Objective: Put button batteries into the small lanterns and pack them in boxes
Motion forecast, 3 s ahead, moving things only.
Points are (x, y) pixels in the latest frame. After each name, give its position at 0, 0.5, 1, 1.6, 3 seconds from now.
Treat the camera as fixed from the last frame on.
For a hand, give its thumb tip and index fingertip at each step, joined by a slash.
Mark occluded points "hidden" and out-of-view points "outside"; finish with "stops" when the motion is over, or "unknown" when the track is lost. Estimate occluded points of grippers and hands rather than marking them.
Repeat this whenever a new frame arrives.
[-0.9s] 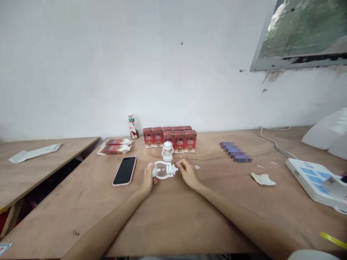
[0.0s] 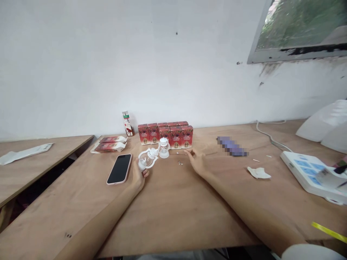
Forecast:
small white lantern: (147, 158) (146, 159) (155, 171) (156, 172) (152, 174)
left hand: (140, 156)/(142, 162) (140, 157)/(139, 161) (157, 171)/(155, 165) (157, 170)/(156, 171) (159, 170)/(160, 168)
right hand: (185, 151)/(185, 155) (194, 156)/(189, 156) (173, 167)/(171, 166) (168, 167)/(168, 170) (163, 176)/(161, 176)

